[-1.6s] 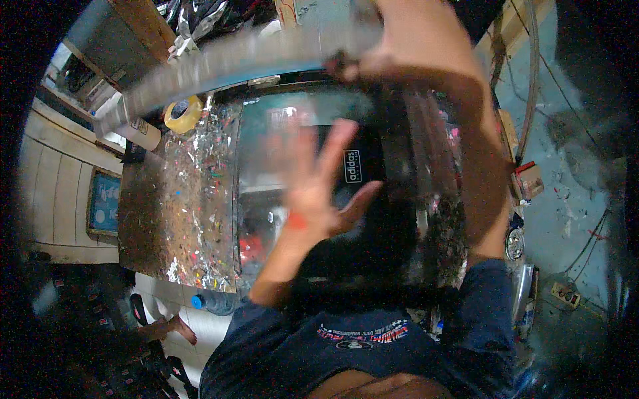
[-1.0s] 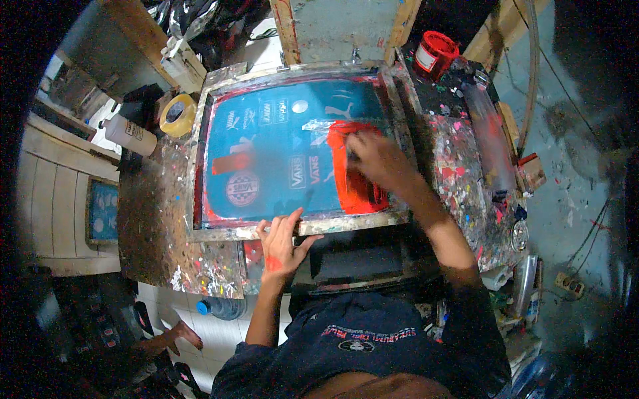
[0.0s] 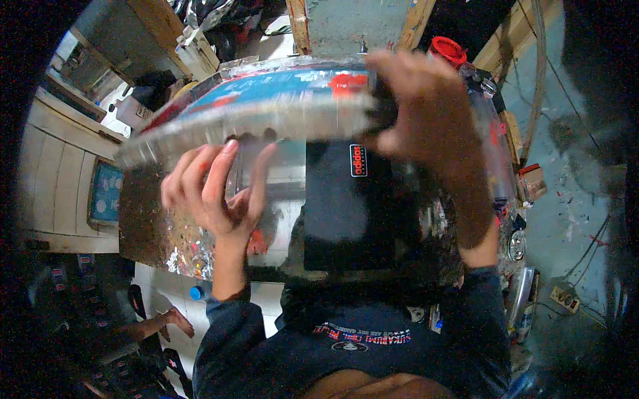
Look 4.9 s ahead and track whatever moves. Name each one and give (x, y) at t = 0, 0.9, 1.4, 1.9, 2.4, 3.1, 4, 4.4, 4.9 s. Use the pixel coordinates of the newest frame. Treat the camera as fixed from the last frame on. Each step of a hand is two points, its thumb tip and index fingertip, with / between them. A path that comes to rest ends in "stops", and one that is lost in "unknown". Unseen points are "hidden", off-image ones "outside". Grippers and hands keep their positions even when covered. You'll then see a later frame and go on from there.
wooden printing screen with blue mesh: (275, 95) (261, 47) (253, 50) (271, 35) (279, 27) (275, 29) (291, 139) (299, 142) (295, 146)
small squeegee: hidden hidden hidden hidden hidden hidden (357, 186) (368, 127) (361, 108)
clear film with red logos: (499, 160) (481, 133) (476, 126) (392, 142) (485, 143) stops
black fabric piece with Adidas logo: (349, 204) (169, 232) (150, 240) (150, 240) hidden hidden hidden hidden hidden
black fabric piece with Adidas logo: hidden (344, 192) (344, 192) (344, 192) (346, 193) (347, 192) (338, 250) stops
left hand: (275, 151)/(243, 133) (186, 167)/(154, 160) (466, 221)/(462, 211) (337, 196)/(328, 158) (329, 211)/(338, 161) (330, 211)/(336, 161) (306, 225)/(275, 177) (312, 231)/(285, 193) (309, 235)/(277, 199)
right hand: (359, 131)/(371, 62) (366, 1)/outside (356, 2)/outside outside outside outside (348, 209)/(361, 179) (361, 142)/(370, 126) (350, 119)/(360, 103)

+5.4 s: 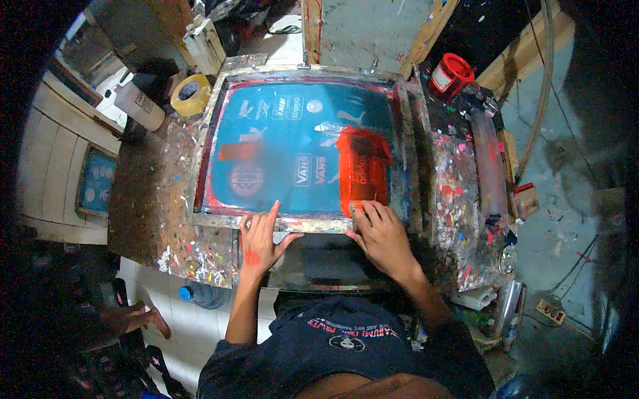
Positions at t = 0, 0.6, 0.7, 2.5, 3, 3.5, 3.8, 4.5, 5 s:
wooden printing screen with blue mesh: (303, 148) (304, 42) (302, 42) (304, 28) (305, 27) (306, 26) (303, 20) (305, 150) (304, 151)
small squeegee: (359, 207) hidden hidden hidden hidden hidden hidden (358, 195) (356, 176)
clear film with red logos: (489, 165) (489, 165) (489, 165) (489, 165) (489, 165) (489, 165) (375, 141) (487, 159) (487, 159)
black fabric piece with Adidas logo: (339, 259) (350, 202) (349, 203) hidden hidden hidden hidden hidden hidden
black fabric piece with Adidas logo: hidden hidden hidden hidden (361, 188) (362, 190) (358, 245) stops
left hand: (298, 236)/(273, 201) (329, 150)/(318, 131) (327, 153)/(316, 134) unknown
right hand: (352, 232)/(357, 207) (378, 34)/outside (376, 29)/outside outside unknown

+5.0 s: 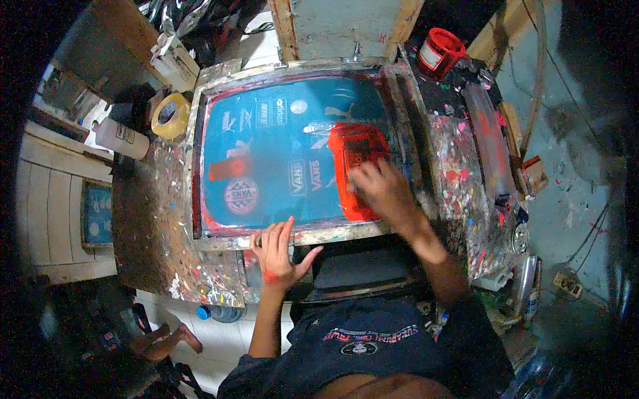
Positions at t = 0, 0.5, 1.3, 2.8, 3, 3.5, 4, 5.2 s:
wooden printing screen with blue mesh: (297, 155) (287, 130) (267, 33) (277, 22) (272, 22) (271, 22) (265, 21) (295, 153)
small squeegee: (355, 174) hidden hidden hidden hidden hidden hidden (343, 120)
clear film with red logos: (489, 140) (489, 140) (489, 140) (489, 140) (489, 140) (489, 140) (372, 138) (490, 142)
black fabric piece with Adidas logo: (354, 262) (354, 262) (219, 213) (131, 234) hidden hidden hidden hidden
black fabric piece with Adidas logo: hidden hidden (343, 205) (359, 200) (358, 199) (359, 199) (360, 269) (360, 269)
left hand: (318, 247)/(290, 216) (278, 198)/(237, 169) (168, 206)/(147, 205) (336, 225)/(340, 170) (335, 227)/(339, 171) (337, 225)/(338, 170) (376, 202)/(373, 161) (323, 243)/(299, 212)
right hand: (355, 187)/(356, 172) (378, 186)/(380, 125) outside outside outside outside outside (339, 134)/(342, 117)

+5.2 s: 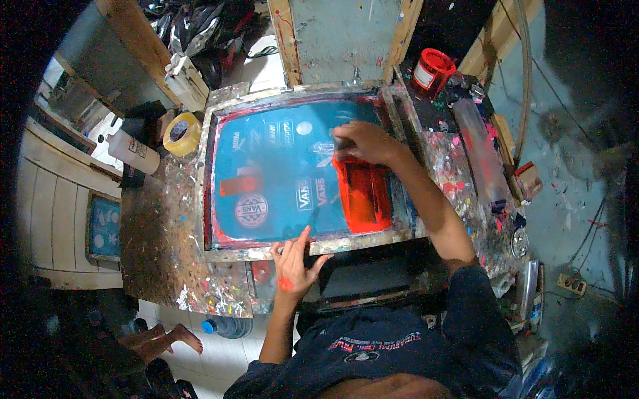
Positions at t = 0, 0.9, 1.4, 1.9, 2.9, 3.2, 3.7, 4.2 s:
wooden printing screen with blue mesh: (302, 173) (297, 160) (282, 71) (270, 70) (282, 58) stops
small squeegee: (344, 142) (371, 190) (379, 88) outside hidden hidden hidden hidden
clear film with red logos: (480, 152) (480, 152) hidden hidden (375, 161) (368, 165) stops
black fabric piece with Adidas logo: (364, 274) (364, 274) (354, 218) (187, 247) (179, 255) hidden hidden hidden
left hand: (329, 257)/(306, 227) (298, 235)/(271, 200) (324, 173)/(313, 158) (162, 207)/(135, 208) (351, 224)/(343, 181) (339, 232)/(344, 183) stops
right hand: (341, 154)/(344, 138) (368, 230)/(370, 181) (359, 47)/outside (366, 19)/outside (351, 10)/outside (346, 5)/outside (344, 1)/outside outside

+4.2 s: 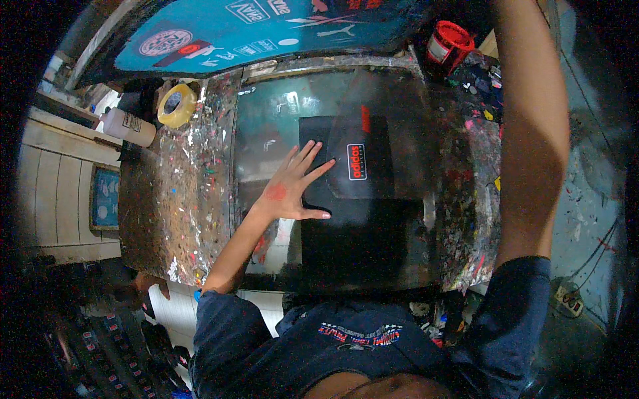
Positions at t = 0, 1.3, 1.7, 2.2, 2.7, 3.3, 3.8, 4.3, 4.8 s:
wooden printing screen with blue mesh: (252, 22) (293, 146) (294, 147) (208, 99) (239, 41) (240, 41) (243, 34) (254, 26) (248, 26)
small squeegee: hidden (355, 106) (357, 207) (363, 115) outside outside hidden hidden hidden
clear film with red logos: (364, 142) (364, 142) (364, 142) hidden hidden (483, 115) (407, 126) (365, 141) (365, 141)
black fabric piece with Adidas logo: (348, 196) (341, 265) (341, 265) (341, 265) (294, 185) (163, 200) (163, 200) (163, 200) hidden
left hand: (328, 214)/(334, 160) (315, 237)/(292, 204) (308, 239)/(277, 205) (309, 160)/(286, 138) (258, 161)/(252, 160) (457, 188)/(455, 169) (349, 191)/(333, 172) (329, 218)/(335, 163) (329, 222)/(334, 164)
right hand: outside (343, 123)/(351, 108) (346, 230)/(349, 205) (352, 113)/(362, 31) (337, 11)/outside outside outside outside outside

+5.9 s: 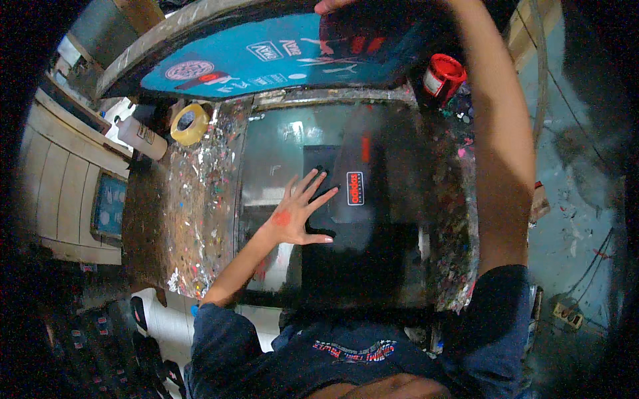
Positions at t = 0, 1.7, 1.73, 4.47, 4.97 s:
wooden printing screen with blue mesh: (265, 55) (295, 175) (294, 172) hidden (269, 54)
black fabric piece with Adidas logo: (348, 221) (333, 279) (333, 279) hidden hidden
left hand: (332, 239)/(338, 186) (304, 257)/(277, 225) (303, 256)/(275, 223) unknown
right hand: (332, 8)/outside (336, 256)/(347, 225) (335, 257)/(346, 223) unknown

